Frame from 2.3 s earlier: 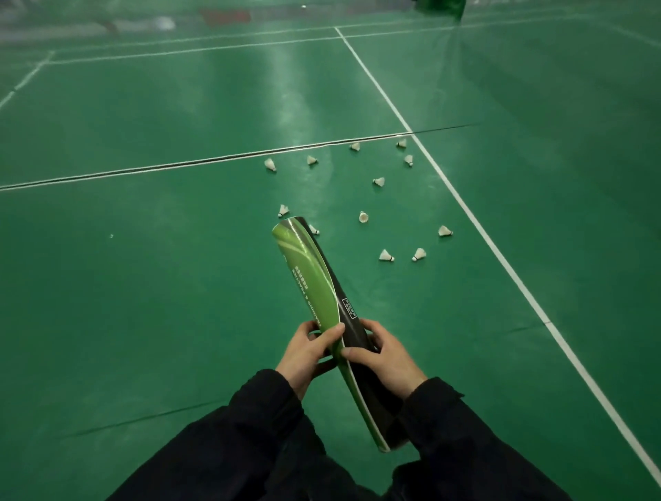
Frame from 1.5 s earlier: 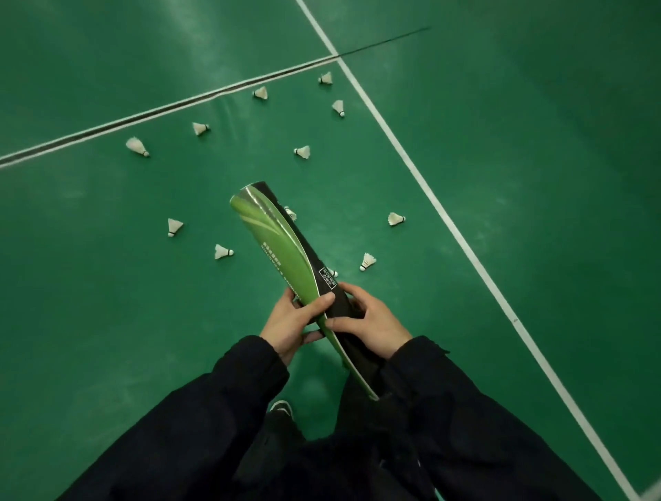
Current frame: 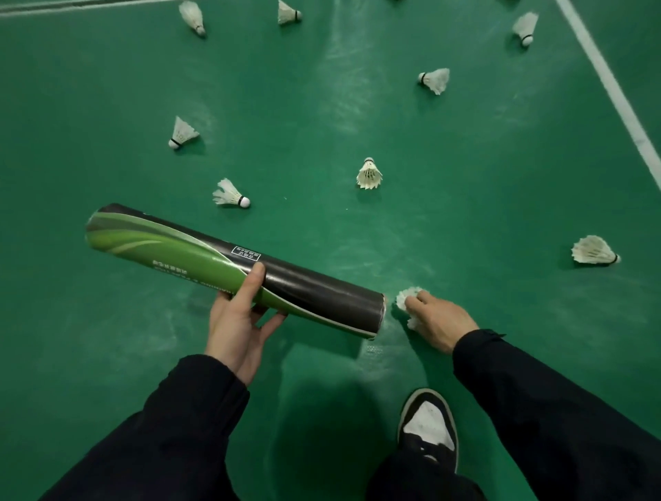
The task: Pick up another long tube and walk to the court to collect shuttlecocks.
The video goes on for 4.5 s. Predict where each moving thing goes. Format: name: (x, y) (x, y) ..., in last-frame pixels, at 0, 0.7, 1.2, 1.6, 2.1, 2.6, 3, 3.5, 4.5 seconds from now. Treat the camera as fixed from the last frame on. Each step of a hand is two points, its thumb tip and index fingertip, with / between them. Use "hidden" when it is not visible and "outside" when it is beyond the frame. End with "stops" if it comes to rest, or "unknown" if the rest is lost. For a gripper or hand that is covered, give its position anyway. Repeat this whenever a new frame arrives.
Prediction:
green and black long shuttlecock tube: (238, 271) (320, 276) (395, 223) (441, 198) (405, 125) (308, 83) (243, 113) (161, 144) (108, 182)
white feather shuttlecock: (408, 300) (485, 302) hidden hidden hidden hidden hidden hidden hidden
white feather shuttlecock: (414, 322) (479, 299) hidden hidden hidden hidden hidden hidden hidden
white feather shuttlecock: (595, 251) (595, 251) (595, 251) (596, 252) (509, 166) (424, 86) hidden hidden hidden
left hand: (260, 270)/(260, 266) (319, 261)/(335, 267) (404, 208)/(418, 217) (462, 188)/(455, 199) (410, 107)/(414, 123) (303, 56)/(310, 79) (244, 97)/(258, 108) (168, 131)/(184, 138) (101, 168)/(127, 173)
right hand: (414, 320)/(416, 311) (466, 329)/(439, 315) (548, 291)/(524, 264) (624, 242)/(617, 244) (569, 127)/(564, 115) (464, 33)/(452, 29) (351, 77)/(333, 94) (364, 174)/(369, 155) (171, 137)/(187, 166)

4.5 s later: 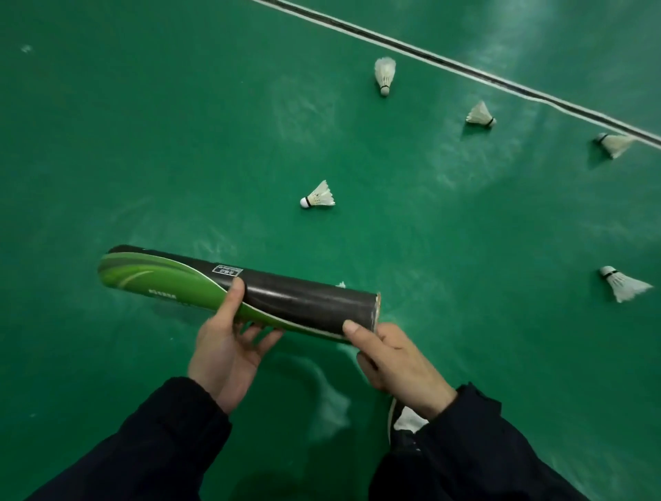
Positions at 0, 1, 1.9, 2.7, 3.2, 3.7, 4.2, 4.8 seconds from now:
green and black long shuttlecock tube: (240, 293) (158, 295) (165, 203) (161, 50) (337, 32) outside (401, 19) (406, 39)
white feather shuttlecock: (318, 196) (318, 196) (311, 196) (318, 201) (422, 61) hidden hidden hidden
white feather shuttlecock: (480, 116) (480, 116) (480, 116) (480, 116) (480, 116) (480, 116) (474, 115) (466, 75)
left hand: (243, 281)/(262, 282) (151, 281)/(183, 276) (168, 182)/(176, 195) (163, 25)/(170, 58) (342, 18)/(344, 37) outside (411, 12)/(409, 28) (410, 25)/(410, 40)
right hand: (347, 321)/(341, 348) (318, 323)/(263, 295) (316, 178)/(316, 183) (324, 193)/(320, 190) (417, 55)/(422, 37) outside (489, 92)/(476, 85) (471, 66)/(463, 51)

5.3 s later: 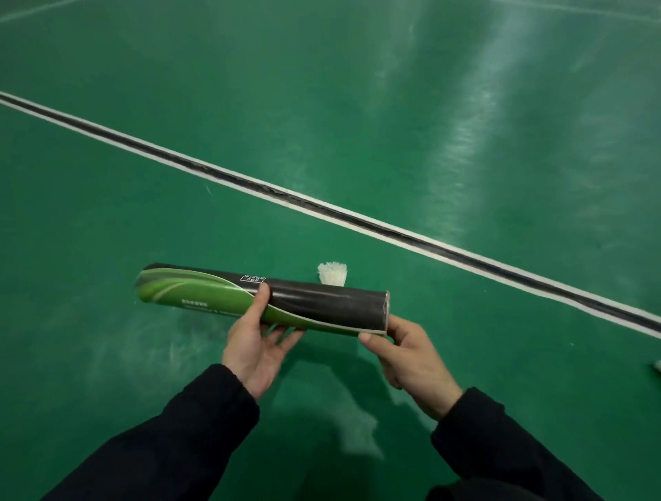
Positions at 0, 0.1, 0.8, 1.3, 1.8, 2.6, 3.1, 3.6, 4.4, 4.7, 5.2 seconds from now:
green and black long shuttlecock tube: (264, 300) (249, 307) (195, 337) (326, 304) (455, 304) (586, 275) outside outside outside outside outside
white feather shuttlecock: (333, 275) (333, 275) (337, 297) (442, 343) hidden hidden hidden hidden hidden hidden hidden
white feather shuttlecock: (657, 366) (657, 366) (657, 366) (657, 366) (657, 366) outside hidden hidden hidden hidden hidden
left hand: (269, 290)/(282, 295) (255, 298)/(270, 302) (198, 323)/(212, 323) (331, 294)/(338, 298) (469, 300)/(471, 306) (603, 271)/(598, 281) outside outside outside outside outside
right hand: (363, 334)/(353, 315) (344, 340)/(331, 324) (331, 302)/(337, 293) (424, 373)/(411, 377) (560, 377)/(542, 359) outside outside outside outside outside outside

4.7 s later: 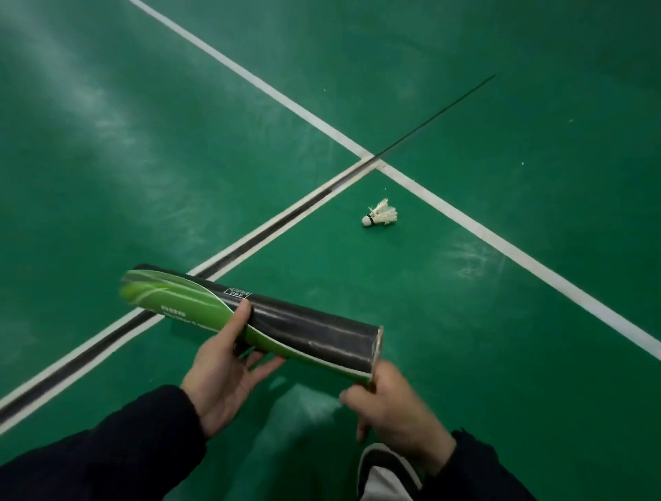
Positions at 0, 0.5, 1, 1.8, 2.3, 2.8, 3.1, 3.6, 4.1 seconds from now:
green and black long shuttlecock tube: (251, 323) (238, 316) (254, 331) (241, 297) (242, 282) (210, 278) (212, 298) (167, 294) (156, 287)
white feather shuttlecock: outside outside (453, 412) hidden hidden hidden hidden hidden hidden
ragged white feather shuttlecock: (380, 215) (380, 215) (380, 215) (380, 215) (380, 215) (380, 215) (376, 220) (310, 281) (289, 288)
left hand: (253, 305)/(271, 313) (249, 302)/(270, 305) (267, 319)/(281, 328) (245, 284)/(262, 289) (252, 276)/(266, 283) (225, 274)/(236, 281) (236, 296)/(234, 306) (150, 278)/(173, 284) (155, 268)/(171, 274)
right hand: (339, 392)/(330, 367) outside/(419, 464) (441, 436)/(454, 412) (318, 337)/(316, 315) (315, 321)/(309, 303) (374, 229)/(375, 229) (373, 225)/(384, 216) (317, 297)/(319, 290) (292, 306)/(271, 290)

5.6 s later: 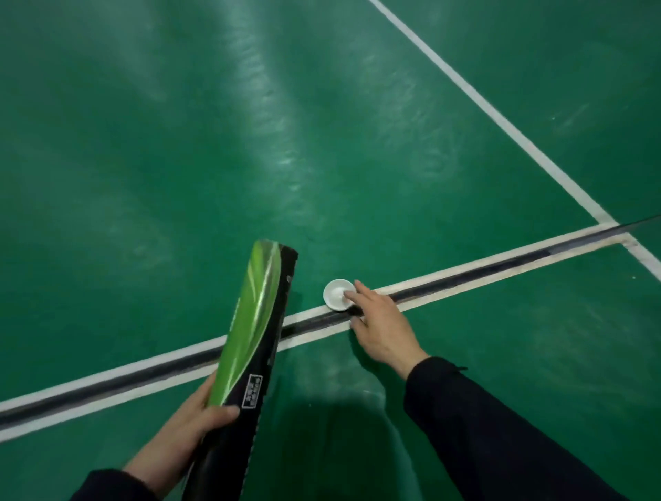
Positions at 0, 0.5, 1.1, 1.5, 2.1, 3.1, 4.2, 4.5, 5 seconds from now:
green and black long shuttlecock tube: (246, 367) (272, 414) (366, 445) (382, 450) (394, 395) (358, 398) (356, 383) (378, 383) (608, 483)
white round tube lid: (339, 294) (371, 294) (499, 367) (539, 402) (582, 400) (548, 425) (543, 401) hidden hidden
left hand: (244, 427)/(245, 365) (248, 486)/(264, 396) outside/(363, 416) outside/(380, 420) (272, 374)/(265, 362) (232, 368)/(234, 382) (221, 350)/(226, 353) (241, 339)/(263, 334) (378, 222)/(312, 232)
right hand: (353, 315)/(345, 293) (383, 302)/(380, 300) (505, 381)/(495, 388) (511, 396)/(509, 369) (514, 370)/(540, 353) (502, 408)/(493, 355) (561, 362)/(507, 342) (530, 373)/(513, 365) outside

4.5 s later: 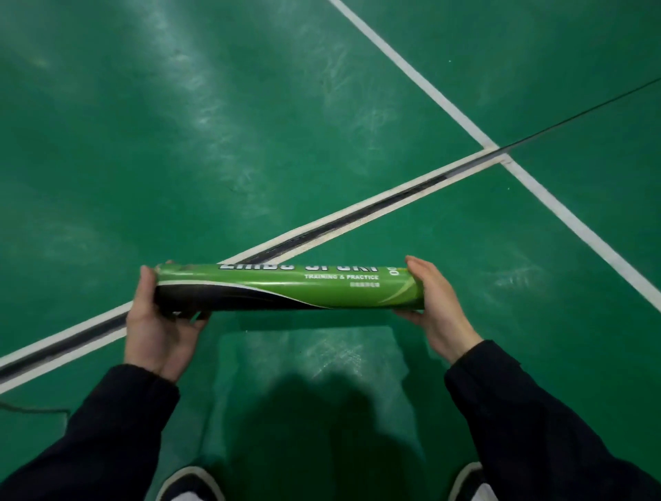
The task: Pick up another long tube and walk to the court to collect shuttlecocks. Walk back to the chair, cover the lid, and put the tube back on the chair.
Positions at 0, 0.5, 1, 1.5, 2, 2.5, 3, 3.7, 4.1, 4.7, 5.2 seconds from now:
green and black long shuttlecock tube: (289, 287) (345, 229) hidden hidden hidden hidden hidden hidden hidden hidden hidden
left hand: (154, 265)/(180, 264) (86, 11)/(127, 93) unknown
right hand: (411, 259)/(401, 258) (590, 270)/(546, 304) unknown

